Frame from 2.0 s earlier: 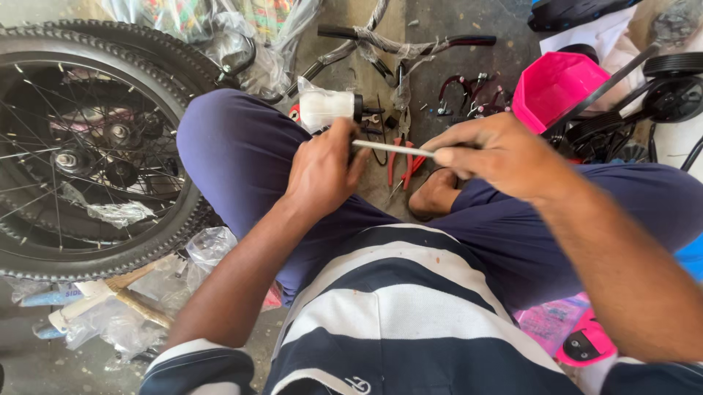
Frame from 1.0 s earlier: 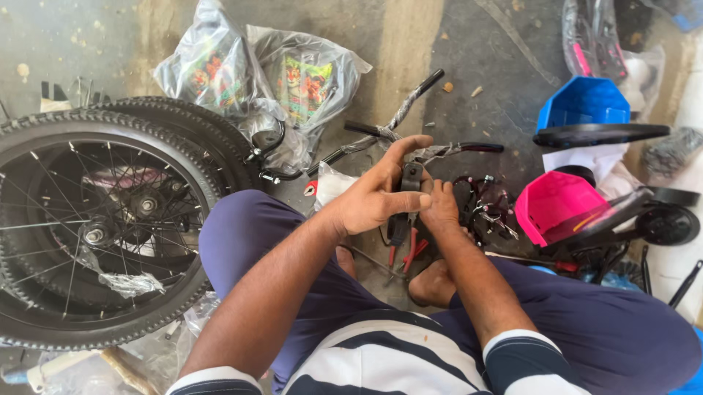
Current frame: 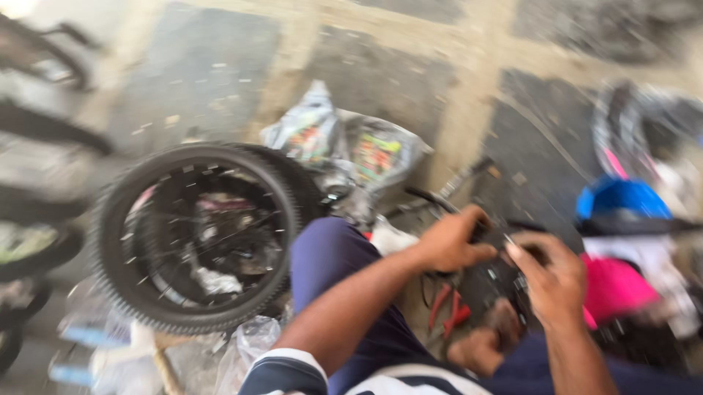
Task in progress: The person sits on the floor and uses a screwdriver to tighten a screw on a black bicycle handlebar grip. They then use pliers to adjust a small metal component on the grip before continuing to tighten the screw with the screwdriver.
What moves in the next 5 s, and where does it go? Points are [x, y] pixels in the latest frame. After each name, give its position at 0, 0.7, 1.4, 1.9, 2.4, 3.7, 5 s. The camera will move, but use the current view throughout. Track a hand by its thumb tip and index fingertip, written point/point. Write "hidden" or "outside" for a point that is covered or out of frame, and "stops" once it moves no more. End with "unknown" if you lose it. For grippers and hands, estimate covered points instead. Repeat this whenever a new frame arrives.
black plastic clamp bracket: [479, 230] [489, 252] [488, 253] [490, 251] [494, 258] [489, 256] [482, 263]
small silver screw: [509, 238] [499, 251] [502, 249] hidden hidden [518, 254] hidden
left hand: [495, 253]/[487, 222] [501, 276]/[503, 243] [493, 266]/[500, 239] [493, 260]/[501, 238] [493, 270]/[504, 241] [503, 278]/[507, 248] [489, 277]/[504, 245]
right hand: [515, 251]/[515, 244] [501, 260]/[505, 252] [506, 255]/[510, 249] [502, 252]/[509, 248] [504, 254]/[511, 255] [518, 262]/[524, 251] [502, 248]/[511, 252]

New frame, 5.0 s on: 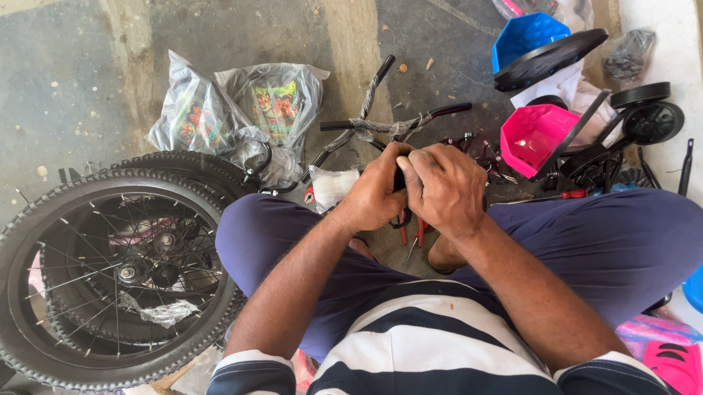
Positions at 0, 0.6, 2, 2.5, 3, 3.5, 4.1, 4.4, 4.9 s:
black plastic clamp bracket: [400, 178] [401, 173] [388, 156] [372, 139] [373, 139] [373, 150] [374, 146] [374, 140] [379, 138]
left hand: [411, 189]/[413, 150] [416, 192]/[413, 149] [410, 166]/[395, 125] [398, 138]/[369, 120] [394, 145]/[368, 123] [397, 145]/[385, 134] [403, 142]/[389, 142] [396, 131]/[388, 130] [399, 131]/[390, 127]
right hand: [401, 158]/[413, 157] [403, 167]/[410, 156] [428, 155]/[432, 147] [439, 199]/[438, 192] [391, 214]/[400, 215] [422, 174]/[417, 166] [419, 194]/[425, 171] [417, 245]/[416, 244] [413, 260]/[414, 255]

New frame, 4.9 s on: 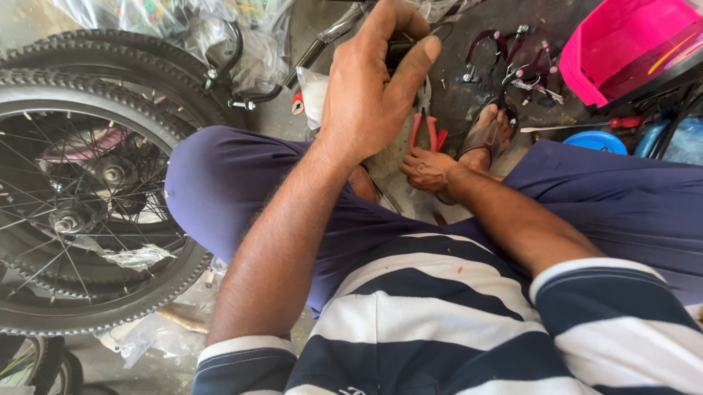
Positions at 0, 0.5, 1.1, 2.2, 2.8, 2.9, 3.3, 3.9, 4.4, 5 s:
black plastic clamp bracket: [398, 55] [386, 65] hidden hidden hidden [408, 99] [346, 198] [352, 215] [372, 208] [370, 200]
red-handled screwdriver: [438, 143] [438, 148] hidden [482, 148] [482, 146] [503, 127] [469, 228] [429, 231] [443, 232] [429, 238]
left hand: [432, 45]/[417, 33] [422, 56]/[409, 58] outside [439, 149]/[448, 119] [441, 147]/[449, 131] [431, 129]/[427, 77] [366, 190]/[353, 156] [377, 213]/[371, 196] [393, 203]/[377, 200] [390, 194]/[374, 194]
right hand: [416, 179]/[419, 173] [424, 82]/[406, 88] [417, 175]/[416, 160] [467, 155]/[479, 128] [482, 150]/[480, 131] [501, 149]/[504, 122] [479, 245]/[474, 213] [450, 253]/[428, 231] [468, 251]/[447, 224] [446, 252]/[429, 236]

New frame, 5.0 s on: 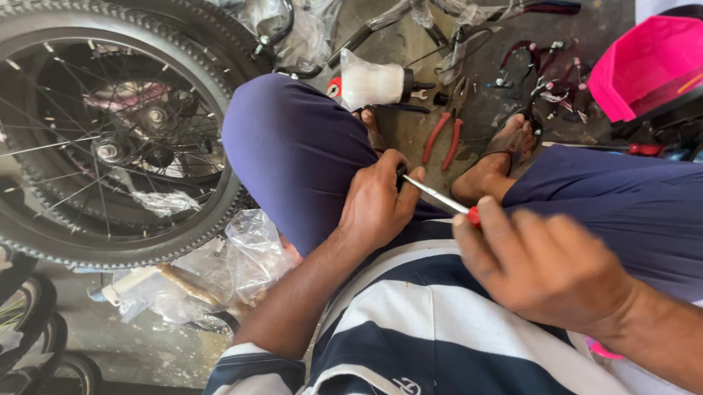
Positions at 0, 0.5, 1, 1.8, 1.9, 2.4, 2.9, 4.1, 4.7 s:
black plastic clamp bracket: [400, 176] [397, 171] [393, 164] [386, 175] [381, 185] [371, 192] [385, 174] [398, 171] [400, 171]
red-handled screwdriver: [468, 213] [458, 208] [452, 211] [488, 214] [491, 211] [470, 212] [466, 215] [453, 202] [458, 205]
left hand: [421, 171]/[404, 170] [418, 167]/[398, 163] [413, 166]/[395, 158] [426, 177]/[401, 163] [420, 191]/[399, 171] [406, 200]/[399, 175] [421, 187]/[403, 150] [409, 179]/[395, 160] [414, 175]/[399, 159]
right hand: [484, 229]/[473, 208] [465, 224]/[451, 200] [461, 223]/[448, 192] [521, 217]/[483, 198] [518, 217]/[489, 201] [484, 229]/[471, 206] [480, 234]/[473, 206] [458, 220]/[448, 199] [469, 226]/[450, 196]

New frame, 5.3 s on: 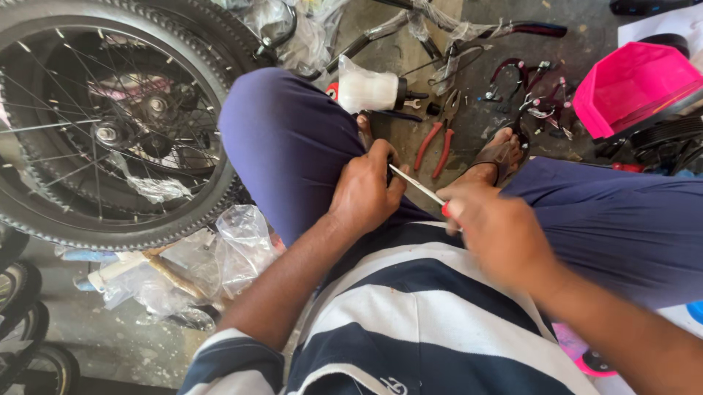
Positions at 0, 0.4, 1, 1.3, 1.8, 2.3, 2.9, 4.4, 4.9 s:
black plastic clamp bracket: [389, 170] [378, 170] [367, 186] [385, 172] [398, 179] [424, 153] [460, 117] [475, 128] [461, 115]
red-handled screwdriver: [443, 204] [467, 201] [474, 203] [474, 201] [466, 214] [424, 155] hidden hidden [408, 184]
left hand: [408, 168]/[392, 158] [413, 172]/[394, 160] [396, 202]/[391, 154] [417, 192]/[404, 158] [414, 178]/[402, 148] [509, 312]/[545, 255] [472, 126]/[478, 70] [474, 150]/[492, 98] [462, 133]/[489, 81]
right hand: [456, 204]/[447, 203] [485, 201]/[461, 200] [473, 225]/[459, 206] [466, 229]/[458, 197] [488, 212]/[461, 208] [431, 158]/[430, 145] [454, 115]/[462, 113] [482, 128]/[494, 121] [486, 108]/[496, 116]

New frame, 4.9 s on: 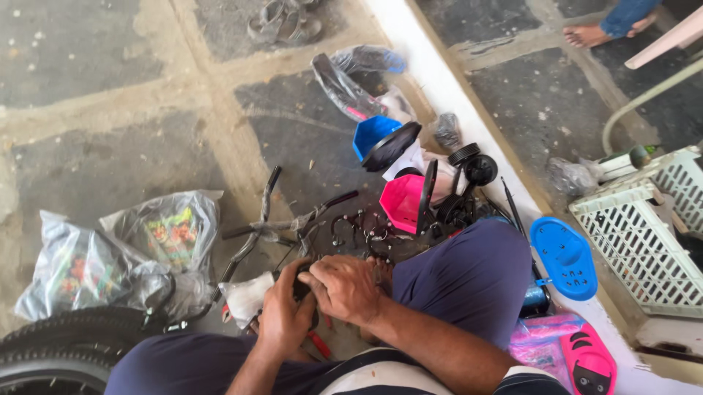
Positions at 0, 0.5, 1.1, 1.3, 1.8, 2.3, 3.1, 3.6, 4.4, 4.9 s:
black plastic clamp bracket: [302, 285] [305, 275] [306, 285] [305, 284] [303, 284] [302, 285] [302, 278] [268, 270] [271, 289] [252, 345]
red-handled screwdriver: [316, 341] [316, 341] [316, 341] [316, 341] [316, 341] [316, 341] [316, 341] [316, 341] [334, 311] [305, 329]
small silver screw: hidden [314, 271] [313, 281] [311, 280] [307, 280] [306, 281] [300, 269] hidden hidden hidden
left hand: [311, 295]/[305, 259] [321, 287]/[310, 261] [331, 291]/[308, 264] [329, 290]/[310, 267] [324, 287]/[305, 266] [325, 287]/[304, 268] [330, 289]/[301, 254] [280, 263]/[275, 248] [282, 275]/[280, 269] [269, 333]/[258, 337]
right hand: [303, 276]/[314, 276] [319, 280]/[322, 267] [325, 285]/[312, 262] [322, 284]/[311, 263] [314, 282]/[306, 264] [315, 282]/[307, 265] [307, 277]/[308, 262] [318, 290]/[318, 280] [334, 329]/[326, 317] [334, 337]/[310, 324]

